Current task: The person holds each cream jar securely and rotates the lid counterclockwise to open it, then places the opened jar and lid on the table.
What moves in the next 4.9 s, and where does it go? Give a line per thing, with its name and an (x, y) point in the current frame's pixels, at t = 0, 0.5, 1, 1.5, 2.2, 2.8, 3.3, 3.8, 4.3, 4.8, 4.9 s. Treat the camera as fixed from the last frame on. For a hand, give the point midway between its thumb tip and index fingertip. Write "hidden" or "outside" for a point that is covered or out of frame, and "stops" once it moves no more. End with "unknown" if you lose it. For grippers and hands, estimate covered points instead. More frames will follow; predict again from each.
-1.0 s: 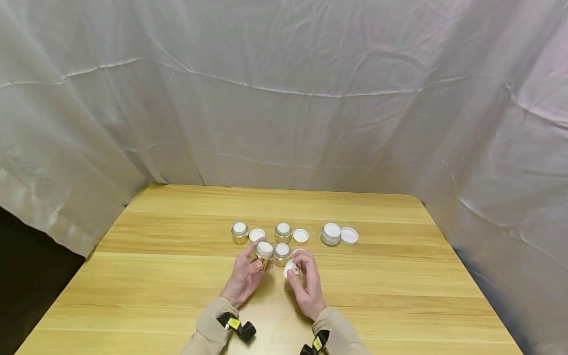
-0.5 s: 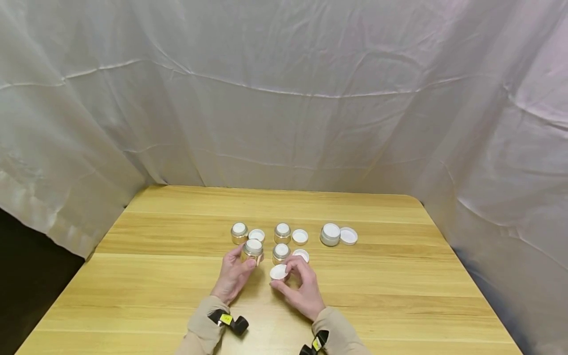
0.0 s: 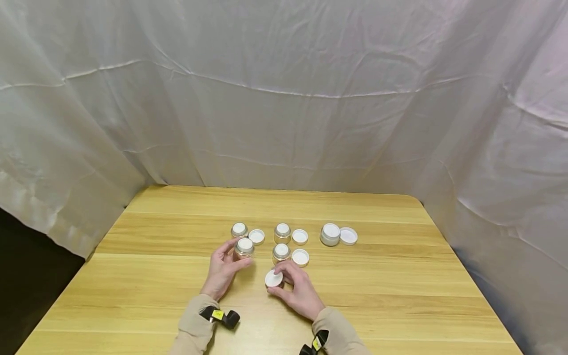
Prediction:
small gold cream jar: (244, 250) (239, 246) (237, 245) (237, 245) (237, 245) (235, 245) (233, 245) (233, 246) stops
round white jar lid: (274, 279) (267, 278) (258, 270) (255, 263) (254, 258) stops
left hand: (251, 250) (244, 246) (242, 244) (241, 244) (241, 244) (240, 244) (239, 243) (239, 245) stops
right hand: (272, 284) (266, 277) (258, 268) (257, 259) (258, 253) (259, 253) (260, 263) (268, 271) (305, 265) (332, 252) (332, 252)

